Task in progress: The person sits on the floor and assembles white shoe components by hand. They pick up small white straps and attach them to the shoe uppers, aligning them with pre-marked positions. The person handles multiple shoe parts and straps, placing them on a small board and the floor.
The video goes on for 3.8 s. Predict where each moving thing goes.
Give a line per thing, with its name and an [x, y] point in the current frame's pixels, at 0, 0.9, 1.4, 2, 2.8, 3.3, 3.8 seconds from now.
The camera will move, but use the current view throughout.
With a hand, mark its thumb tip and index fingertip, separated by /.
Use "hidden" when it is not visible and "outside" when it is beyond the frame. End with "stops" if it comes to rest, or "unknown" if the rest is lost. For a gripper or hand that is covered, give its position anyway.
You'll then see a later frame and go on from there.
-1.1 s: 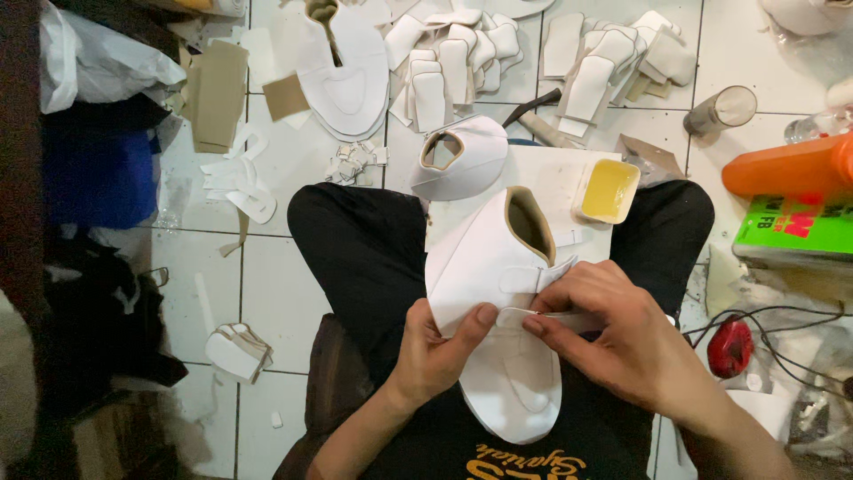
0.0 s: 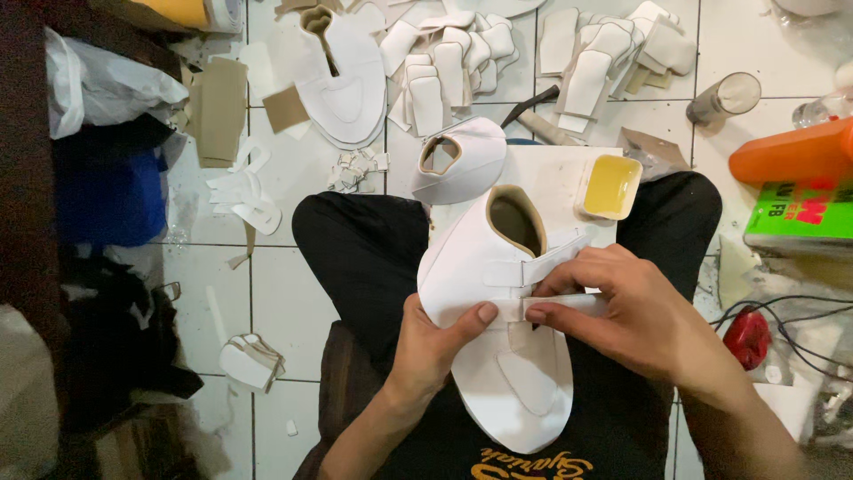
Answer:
white shoe upper: [496, 316] [494, 281] [498, 281] [511, 277] [500, 255] [597, 164] [655, 42]
small white strap: [557, 307] [548, 272] [525, 266] [528, 258] [501, 228] [621, 108] [680, 1]
left hand: [490, 309]/[487, 279] [495, 281]/[486, 232] [462, 263]/[476, 213] [470, 244]/[470, 222] [441, 234]/[454, 201] [373, 226]/[376, 211] [339, 247]/[310, 233]
right hand: [536, 321]/[539, 309] [532, 283]/[532, 268] [567, 267]/[562, 245] [560, 246]/[534, 220] [581, 257]/[545, 231] [644, 195]/[636, 156] [692, 50]/[693, 25]

